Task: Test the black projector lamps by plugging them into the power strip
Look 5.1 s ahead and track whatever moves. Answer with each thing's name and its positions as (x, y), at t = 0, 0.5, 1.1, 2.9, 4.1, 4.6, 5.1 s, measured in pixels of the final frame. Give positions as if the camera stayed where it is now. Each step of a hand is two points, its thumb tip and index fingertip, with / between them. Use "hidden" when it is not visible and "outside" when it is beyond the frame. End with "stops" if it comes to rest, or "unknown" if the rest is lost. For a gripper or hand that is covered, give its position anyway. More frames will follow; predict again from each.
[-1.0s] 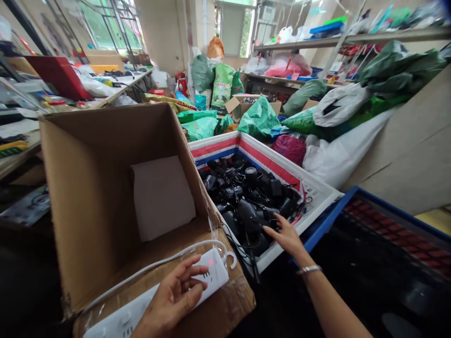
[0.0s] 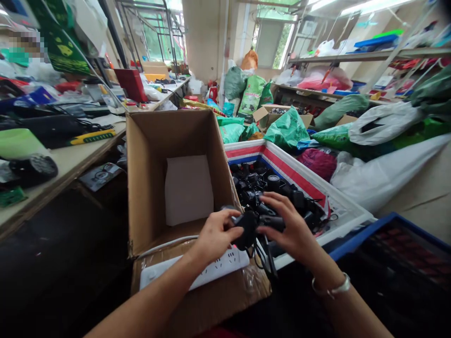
black projector lamp: (254, 226) (249, 209) (181, 226) (200, 242) (238, 288) (240, 304) (227, 274)
left hand: (246, 233)/(245, 217) (234, 211)/(229, 207) (162, 225)/(156, 232) (170, 256)/(179, 253) (234, 334)/(238, 290) (217, 326)/(227, 255) (205, 242)/(216, 252)

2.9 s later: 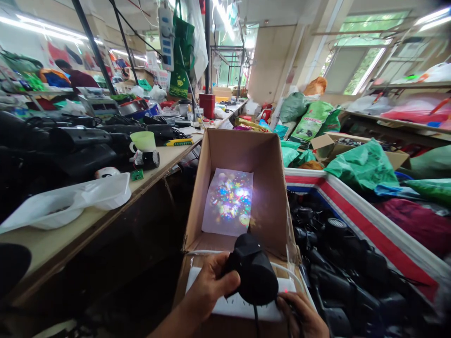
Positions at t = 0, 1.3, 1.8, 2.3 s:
black projector lamp: (252, 269) outside outside (287, 327)
left hand: (241, 274)/(241, 273) outside outside/(298, 304) (263, 272)/(273, 290)

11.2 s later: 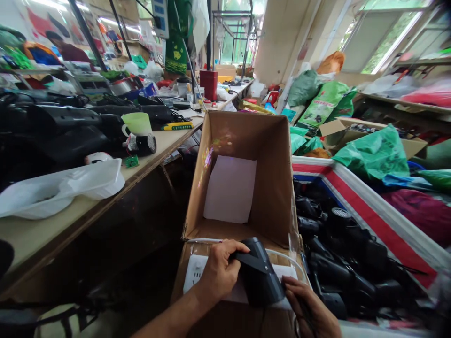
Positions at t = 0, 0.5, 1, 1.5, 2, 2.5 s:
black projector lamp: (259, 272) (281, 291) (306, 327) (287, 307) (288, 307) (283, 313)
left hand: (236, 262)/(252, 253) (257, 289)/(273, 271) (292, 335)/(284, 263) (270, 268)/(274, 257) outside/(276, 255) (261, 269)/(267, 267)
right hand: (289, 289)/(284, 288) (285, 330)/(291, 278) unknown

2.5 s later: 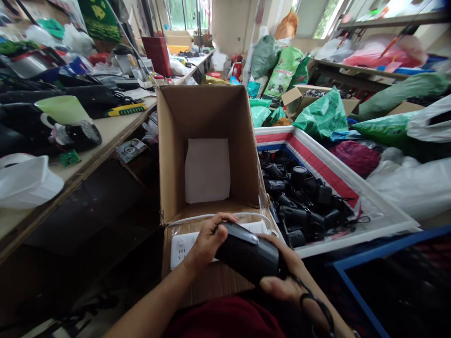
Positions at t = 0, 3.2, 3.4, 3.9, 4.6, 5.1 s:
black projector lamp: hidden (270, 234) (272, 252) (258, 245) (241, 223) (234, 204)
left hand: (225, 226)/(236, 224) (268, 248)/(265, 219) (256, 277)/(256, 225) (250, 261)/(248, 228) (224, 243)/(220, 215) (214, 233)/(213, 203)
right hand: (266, 279)/(256, 237) (309, 239)/(306, 211) (331, 274)/(289, 211) (270, 257)/(273, 217) (284, 260)/(275, 250) (270, 232)/(271, 232)

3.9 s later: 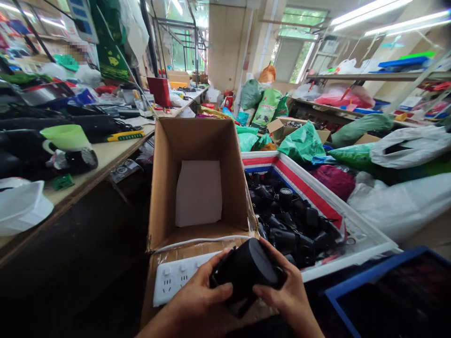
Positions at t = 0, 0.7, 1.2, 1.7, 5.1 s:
black projector lamp: (244, 269) (228, 246) (222, 227) (209, 213) hidden
left hand: (234, 287)/(235, 252) (210, 268)/(208, 238) (199, 256)/(201, 226) (186, 246)/(190, 220) (220, 285)/(207, 232)
right hand: (255, 282)/(259, 239) (272, 287)/(263, 275) (257, 256)/(258, 255) (253, 259)/(255, 262) unknown

